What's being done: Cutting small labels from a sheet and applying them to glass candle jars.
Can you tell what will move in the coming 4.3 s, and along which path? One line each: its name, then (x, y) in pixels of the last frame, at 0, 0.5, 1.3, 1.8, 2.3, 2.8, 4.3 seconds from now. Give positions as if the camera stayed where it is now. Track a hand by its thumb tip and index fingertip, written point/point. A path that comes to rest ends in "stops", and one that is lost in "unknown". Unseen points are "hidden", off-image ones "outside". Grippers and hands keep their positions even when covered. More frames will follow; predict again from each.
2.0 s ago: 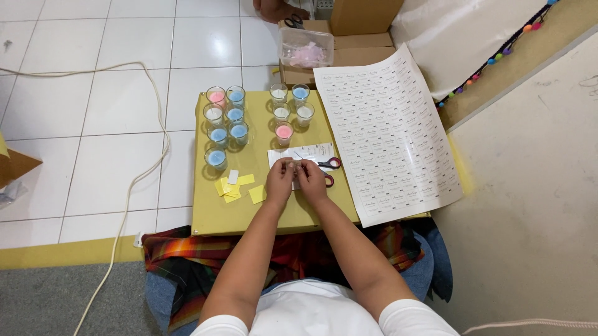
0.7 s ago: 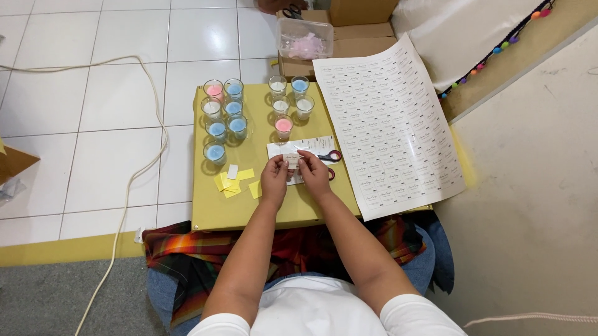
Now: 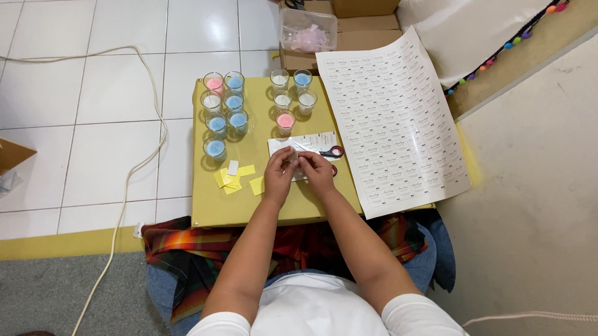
blue candle in glass jar: (216, 150) (216, 150) (216, 150) (216, 150) (216, 152) (215, 153) (295, 169)
left hand: (297, 161)/(293, 151) (297, 163)/(297, 155) (256, 165)/(241, 159) (228, 162)/(194, 147) (230, 160)/(204, 145) (228, 157)/(208, 146) (301, 176)/(285, 157)
right hand: (301, 158)/(298, 154) (301, 158)/(299, 154) (298, 159)/(295, 151) (243, 162)/(247, 143) (226, 162)/(228, 140) (225, 158)/(223, 141) (291, 177)/(299, 160)

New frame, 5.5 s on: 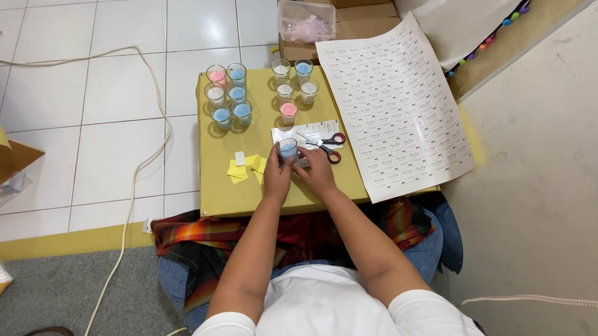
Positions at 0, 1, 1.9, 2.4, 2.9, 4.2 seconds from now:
left hand: (293, 158)/(278, 144) (295, 164)/(285, 151) (277, 157)/(278, 152) (300, 161)/(282, 142) (287, 154)/(271, 137) (297, 161)/(299, 155)
right hand: (294, 166)/(297, 147) (300, 161)/(296, 160) (290, 168)/(304, 150) (297, 162)/(305, 142) (294, 161)/(294, 145) (302, 157)/(298, 154)

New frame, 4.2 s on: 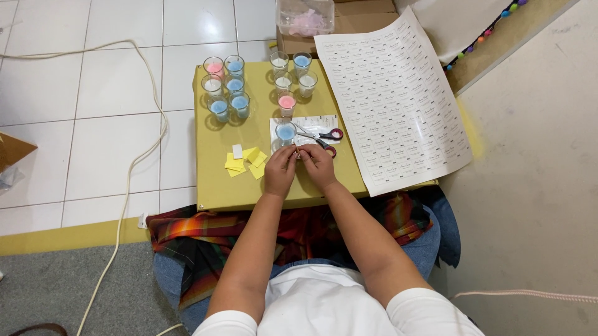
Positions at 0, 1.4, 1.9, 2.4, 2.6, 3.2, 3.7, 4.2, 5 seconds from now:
small printed label: (297, 152) (298, 153) hidden hidden hidden (299, 150) (302, 150) (321, 130) (316, 137)
left hand: (295, 154)/(296, 148) (295, 152)/(297, 148) (296, 151)/(297, 148) (296, 152)/(297, 149) (297, 152)/(296, 148) (289, 150)/(294, 143) (297, 153)/(297, 150) (320, 135)/(319, 128) (312, 144)/(311, 138)
right hand: (300, 150)/(296, 148) (298, 150)/(296, 148) (298, 149)/(295, 148) (298, 149)/(295, 146) (299, 149)/(295, 146) (300, 151)/(300, 136) (305, 147)/(303, 144) (323, 137)/(331, 123) (317, 143)/(324, 127)

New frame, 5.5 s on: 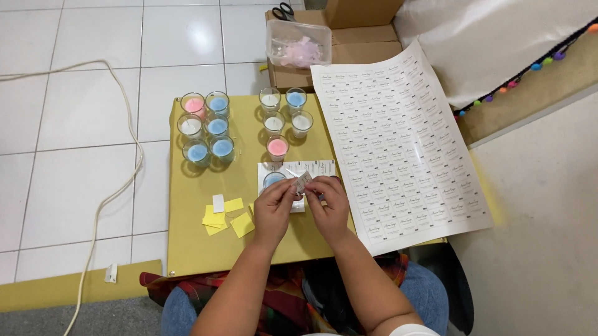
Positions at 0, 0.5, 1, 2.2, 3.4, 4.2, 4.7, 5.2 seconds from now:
small printed label: (303, 182) (302, 176) (307, 178) (307, 180) (305, 180) (309, 188) (315, 195) (314, 199)
left hand: (293, 188)/(298, 180) (303, 188)/(305, 178) (307, 189)/(307, 177) (306, 192)/(307, 181) (300, 188)/(301, 179) (306, 196)/(309, 186) (311, 205)/(315, 197) (311, 209)/(316, 202)
right hand: (308, 188)/(307, 185) (308, 190)/(309, 181) (314, 188)/(314, 182) (317, 189)/(314, 184) (308, 187)/(306, 179) (314, 193)/(312, 187) (318, 201)/(316, 194) (319, 205)/(315, 198)

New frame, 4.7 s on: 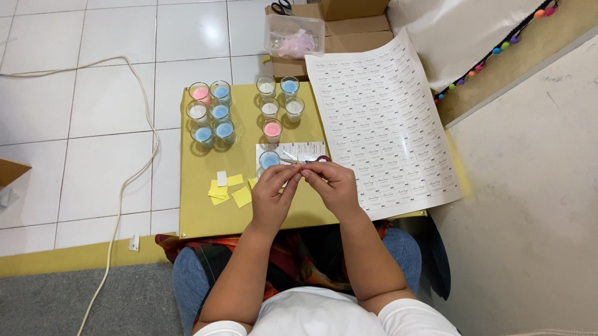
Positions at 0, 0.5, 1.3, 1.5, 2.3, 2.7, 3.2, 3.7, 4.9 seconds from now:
small printed label: (301, 166) (300, 169) (298, 170) (297, 171) (296, 171) (295, 177) (295, 171) (291, 172) (299, 184)
yellow label backing paper: hidden hidden (296, 171) (295, 172) (294, 172) (292, 178) (287, 175) (286, 174) (290, 184)
left hand: (298, 175)/(300, 167) (298, 177)/(300, 170) (298, 182)/(296, 172) (296, 182)/(294, 173) (297, 184)/(294, 176) (291, 179)/(293, 176) (280, 175)/(283, 173) (283, 174)/(278, 167) (284, 185)/(295, 180)
right hand: (304, 172)/(302, 166) (305, 174)/(301, 169) (302, 176)/(300, 176) (300, 177)/(299, 179) (300, 179)/(299, 180) (299, 179)/(298, 181) (302, 178)/(301, 180) (295, 181)/(294, 182) (303, 176)/(298, 173)

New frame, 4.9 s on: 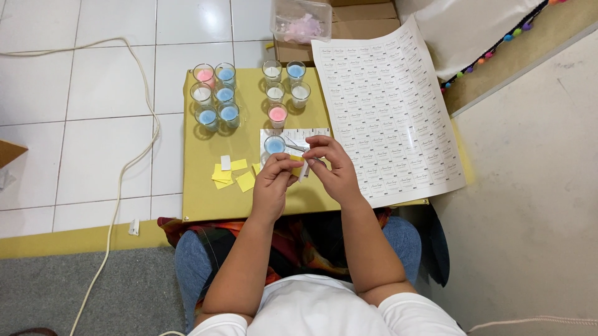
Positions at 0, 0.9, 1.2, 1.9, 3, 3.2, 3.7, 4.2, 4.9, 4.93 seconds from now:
blue candle in glass jar: (274, 146) (274, 146) (274, 146) (274, 149) (274, 149) (279, 145) (280, 123) (280, 114) (275, 116) (275, 117)
small printed label: (306, 167) (305, 161) (309, 148) (302, 154) (303, 153) (305, 147) (308, 123) (316, 131) stops
yellow label backing paper: (296, 166) (293, 163) (289, 166) (296, 181) stops
left hand: (290, 169)/(301, 163) (283, 163)/(291, 155) (281, 171)/(288, 166) (273, 170)/(265, 158) (274, 146)/(275, 139) (267, 141)/(281, 136) (278, 129)/(279, 115) stops
right hand: (309, 160)/(304, 156) (312, 157)/(314, 157) (315, 149)/(321, 145) (304, 157)/(309, 145) (304, 157)/(313, 143) (305, 151)/(314, 139) (309, 126)/(321, 113) (317, 134)/(328, 121) stops

